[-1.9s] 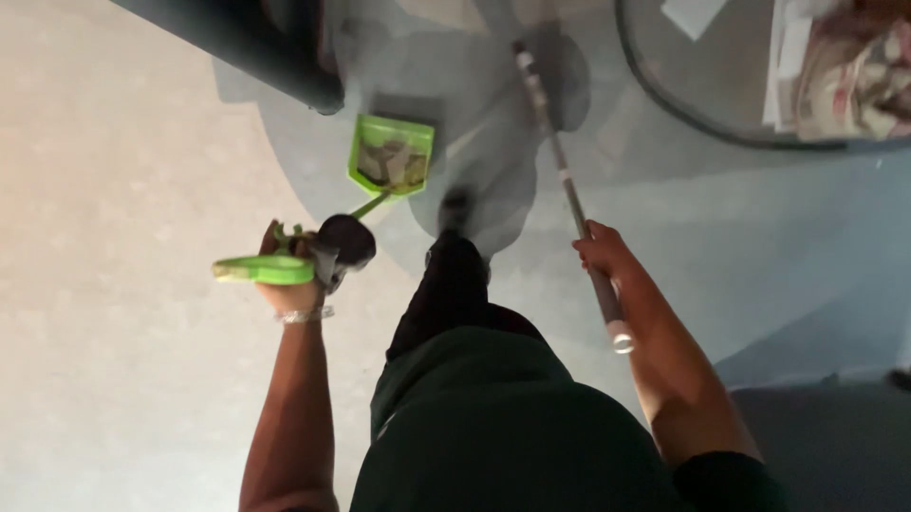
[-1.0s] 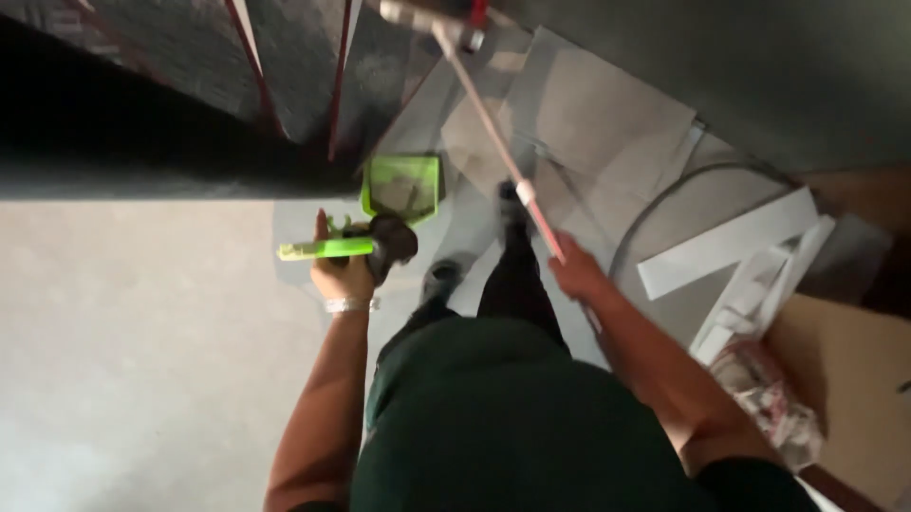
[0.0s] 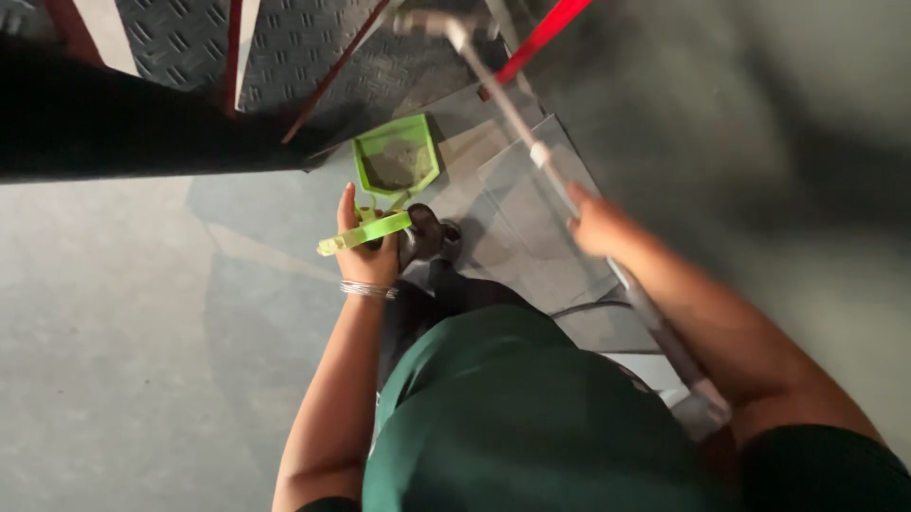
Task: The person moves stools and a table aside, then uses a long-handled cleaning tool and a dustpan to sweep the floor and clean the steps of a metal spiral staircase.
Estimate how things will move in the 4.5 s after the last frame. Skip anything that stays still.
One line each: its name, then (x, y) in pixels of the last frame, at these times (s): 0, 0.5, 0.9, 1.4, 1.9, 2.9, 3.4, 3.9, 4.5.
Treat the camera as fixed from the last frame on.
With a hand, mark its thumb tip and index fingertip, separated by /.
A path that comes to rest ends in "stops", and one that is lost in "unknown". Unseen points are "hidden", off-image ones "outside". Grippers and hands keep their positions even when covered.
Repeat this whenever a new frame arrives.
green long-handled dustpan: (396, 168) (373, 171) (352, 179) (377, 178) (386, 196) (386, 196) (380, 194) (373, 200) (367, 219)
metal-handled broom with white head: (549, 171) (526, 207) (495, 198) (513, 155) (506, 158) (546, 158) (574, 165) (559, 212) (534, 208)
dark brown and yellow cloth: (420, 233) (424, 257) (425, 252) (427, 245) (419, 251) (415, 253) (401, 262) (392, 269) (378, 307)
left hand: (399, 221)/(351, 187) (426, 229)/(380, 200) (415, 238)/(374, 200) (413, 239)/(368, 213) (399, 248)/(353, 227) (396, 246)/(356, 212) (386, 251)/(355, 209) (375, 251)/(346, 211) (355, 302)/(330, 271)
right hand: (566, 217)/(570, 174) (566, 263)/(559, 224) (529, 258)/(524, 213) (556, 204)/(542, 162) (555, 186)/(534, 152) (597, 213)/(578, 165) (609, 224)/(603, 175) (606, 275)/(596, 227) (561, 250)/(556, 219)

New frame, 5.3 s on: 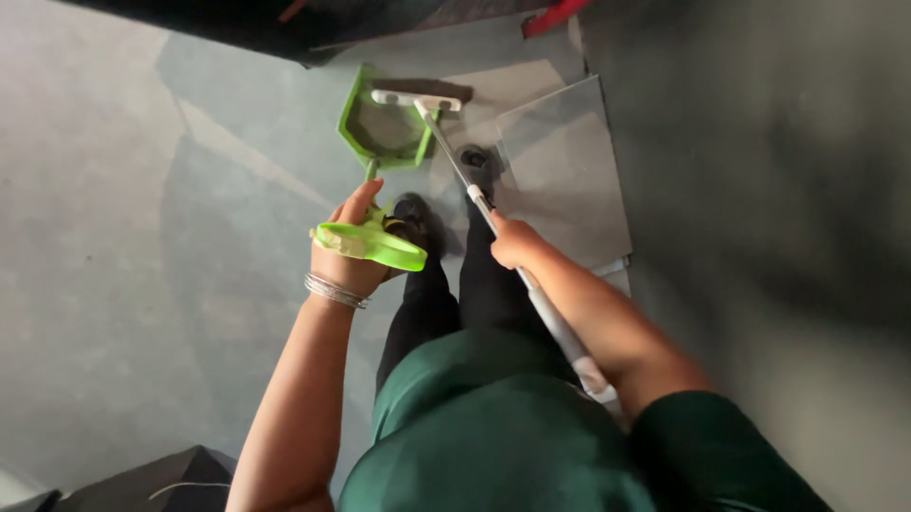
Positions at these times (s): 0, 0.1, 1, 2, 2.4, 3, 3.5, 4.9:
green long-handled dustpan: (384, 135) (379, 134) (332, 175) (352, 190) (325, 192) (274, 240) (257, 263) (302, 346)
metal-handled broom with white head: (484, 208) (495, 198) (491, 188) (478, 249) (456, 249) (435, 210) (401, 202) (415, 211)
dark brown and yellow cloth: (404, 232) (394, 244) (347, 291) (355, 282) (329, 292) (273, 358) (273, 377) (334, 439)
left hand: (398, 231)/(378, 182) (391, 244)/(366, 197) (340, 289)/(316, 245) (346, 268)/(347, 224) (320, 281)/(312, 240) (252, 354)/(219, 326) (259, 374)/(223, 350) (320, 436)/(288, 418)
right hand: (505, 247)/(496, 210) (511, 237)/(510, 195) (503, 234)/(499, 200) (496, 292)/(493, 252) (475, 284)/(470, 250) (458, 254)/(447, 208) (431, 239)/(415, 195) (459, 245)/(430, 204)

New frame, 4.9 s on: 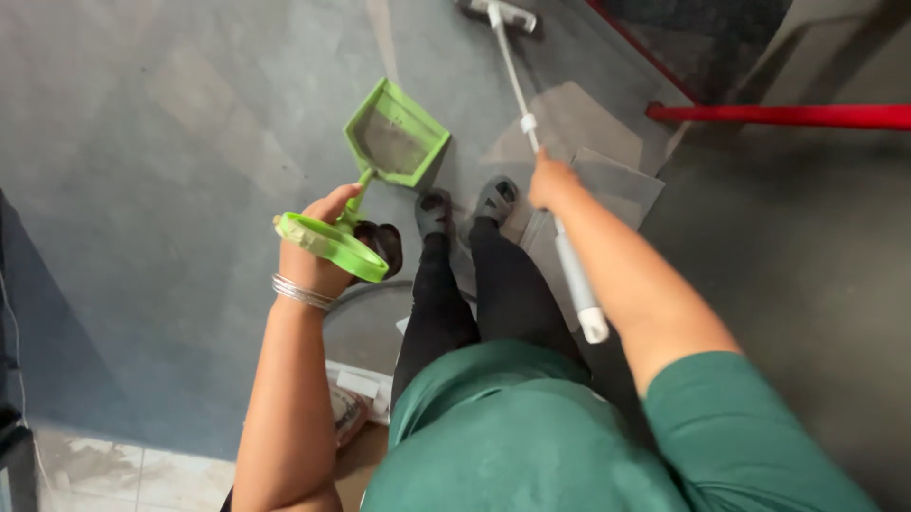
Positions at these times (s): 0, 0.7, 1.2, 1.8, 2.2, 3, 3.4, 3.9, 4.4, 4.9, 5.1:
green long-handled dustpan: (393, 144) (505, 149) (870, 51) outside outside outside outside outside outside outside outside
metal-handled broom with white head: (534, 139) (650, 265) outside outside outside outside outside hidden outside outside outside
dark brown and yellow cloth: (379, 249) (493, 260) outside outside outside outside outside outside outside outside outside
left hand: (362, 236)/(357, 189) (487, 221)/(502, 160) outside outside outside outside outside outside outside outside outside
right hand: (544, 197)/(548, 146) (662, 369)/(675, 344) outside outside outside outside outside unknown

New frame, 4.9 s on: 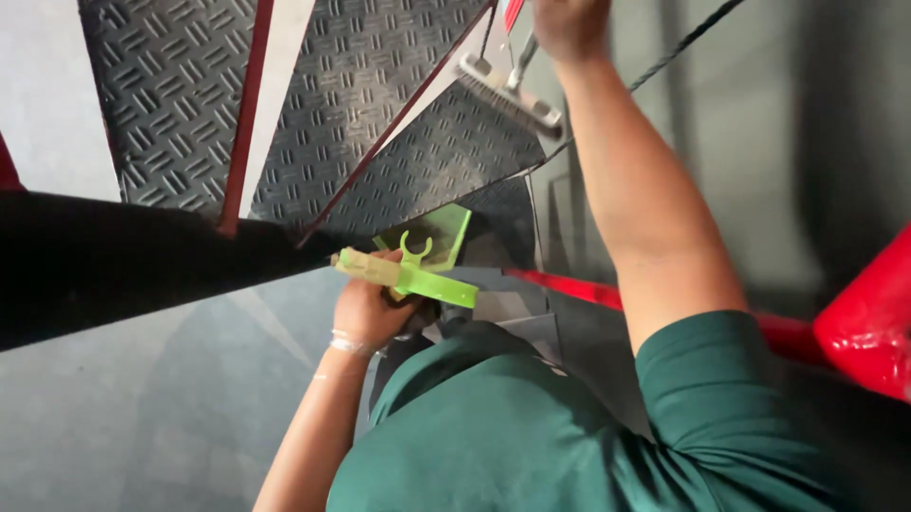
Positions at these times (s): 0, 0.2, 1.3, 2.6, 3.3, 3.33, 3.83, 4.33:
green long-handled dustpan: (431, 247) (435, 246) (394, 262) (362, 270) (383, 305) (381, 310) (365, 339) (365, 331)
metal-handled broom with white head: (524, 60) (504, 48) (485, 85) (466, 196) (487, 274) (490, 275) (497, 297) (489, 319)
dark brown and yellow cloth: (417, 314) (424, 308) (397, 324) (364, 362) (353, 413) (352, 419) (306, 481) (342, 410)
left hand: (417, 301)/(400, 253) (422, 281)/(414, 253) (380, 304)/(363, 288) (349, 342)/(331, 326) (339, 406)/(328, 396) (337, 412)/(325, 401) (292, 474)/(283, 465) (331, 400)/(325, 394)
right hand: outside/(556, 7) (477, 37)/(502, 65) (505, 13)/(515, 38) (423, 210)/(433, 220) (516, 232)/(520, 237) (519, 234)/(523, 240) (536, 262)/(541, 268) (511, 294)/(518, 299)

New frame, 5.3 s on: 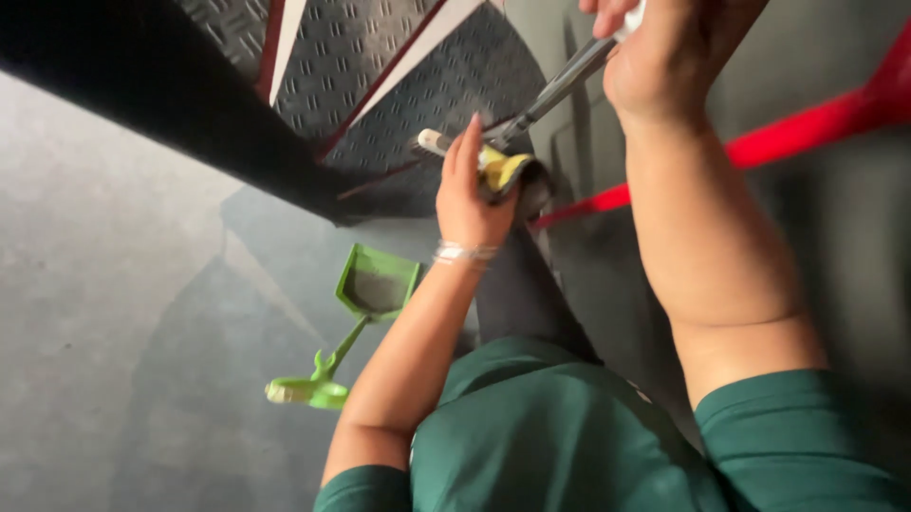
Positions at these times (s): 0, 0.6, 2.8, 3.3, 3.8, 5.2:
dark brown and yellow cloth: (512, 181) outside outside outside outside outside
left hand: (510, 181)/(481, 124) outside outside outside outside outside

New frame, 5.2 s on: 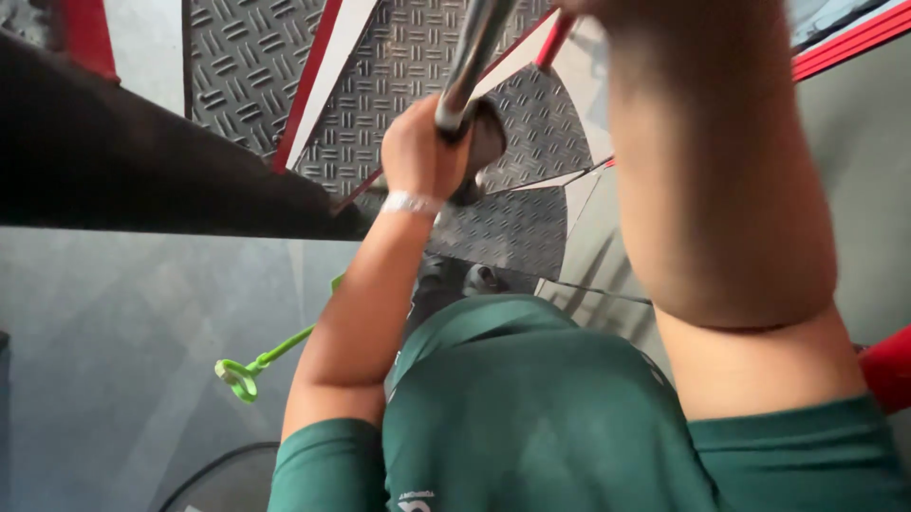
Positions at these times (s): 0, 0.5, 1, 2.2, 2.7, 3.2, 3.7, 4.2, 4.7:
metal-handled broom with white head: (463, 85) (506, 106) (536, 116) (644, 50) (570, 103) (555, 79) (572, 76) (539, 86) (640, 103)
dark brown and yellow cloth: (483, 144) (497, 170) (518, 183) (628, 110) (531, 186) (543, 146) (537, 161) (501, 175) (580, 123)
left hand: (467, 121)/(450, 121) (482, 156)/(472, 145) (513, 170)/(505, 158) (630, 80)/(623, 70) (539, 156)/(526, 148) (551, 110)/(535, 101) (544, 135)/(528, 126) (502, 148)/(488, 138) (588, 75)/(581, 57)

